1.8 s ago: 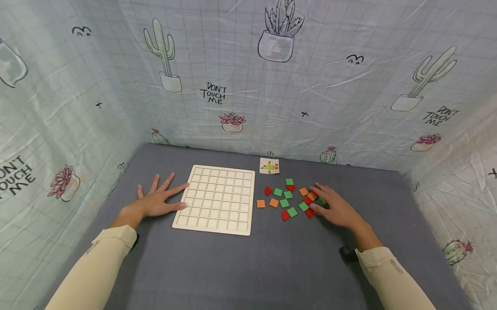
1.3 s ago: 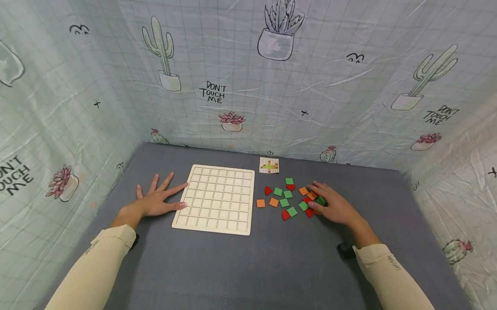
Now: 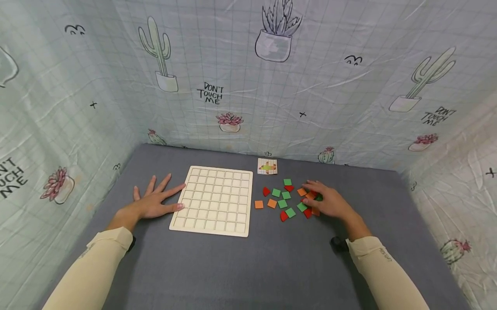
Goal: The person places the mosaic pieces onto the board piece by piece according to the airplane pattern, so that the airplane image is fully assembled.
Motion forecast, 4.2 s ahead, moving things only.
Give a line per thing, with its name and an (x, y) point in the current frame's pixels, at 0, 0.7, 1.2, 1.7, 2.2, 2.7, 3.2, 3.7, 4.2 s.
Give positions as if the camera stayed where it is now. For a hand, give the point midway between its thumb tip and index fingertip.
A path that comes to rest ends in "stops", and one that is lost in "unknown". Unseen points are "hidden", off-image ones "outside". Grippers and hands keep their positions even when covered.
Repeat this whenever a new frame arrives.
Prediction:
right hand: (302, 194) (301, 193) (293, 190) (287, 190) (286, 190) (286, 191) (288, 189) (283, 189) (276, 191)

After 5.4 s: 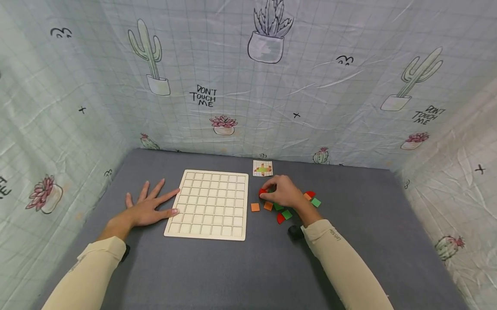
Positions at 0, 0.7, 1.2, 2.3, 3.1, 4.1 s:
red quarter-circle mosaic tile: (262, 191) (256, 192) (253, 192) (247, 193) (243, 192) (238, 193)
right hand: (259, 195) (253, 196) (249, 196) (243, 196) (239, 196) (236, 196)

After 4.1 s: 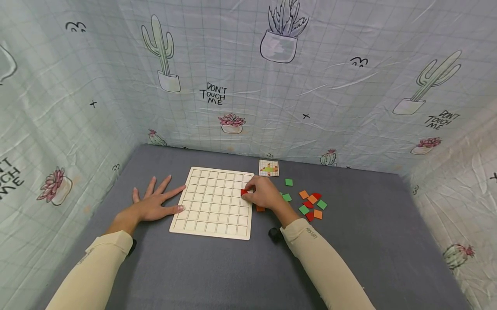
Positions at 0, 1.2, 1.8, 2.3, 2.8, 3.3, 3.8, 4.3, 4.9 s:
orange square mosaic tile: (260, 208) (260, 208) (260, 208) (259, 208) (258, 206) (257, 205) (255, 204) stops
right hand: (242, 195) (256, 200) (260, 210) (260, 210) (259, 208) (257, 208) (254, 207) stops

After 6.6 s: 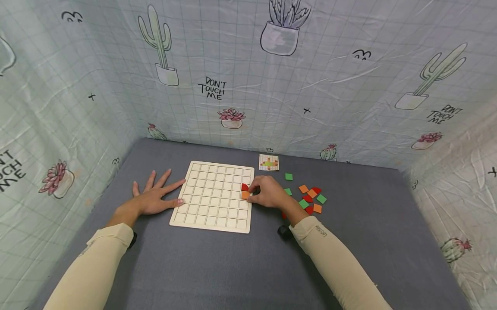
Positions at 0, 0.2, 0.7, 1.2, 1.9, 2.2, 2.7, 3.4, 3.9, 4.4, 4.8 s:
right hand: (246, 198) (245, 199) (245, 199) (250, 197) (271, 202) (282, 202) (300, 203) (309, 212) (308, 214) stops

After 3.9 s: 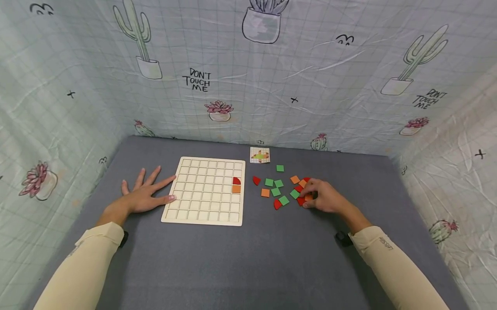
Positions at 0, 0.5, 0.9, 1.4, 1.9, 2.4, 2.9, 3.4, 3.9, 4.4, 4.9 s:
red quarter-circle mosaic tile: (301, 201) (301, 201) (300, 201) (298, 200) (297, 201) (292, 200) (286, 199) (281, 197) (275, 197) (268, 196) (259, 196)
right hand: (300, 204) (298, 205) (298, 205) (296, 203) (294, 204) (289, 204) (283, 203) (278, 201) (271, 200) (264, 200) (254, 200)

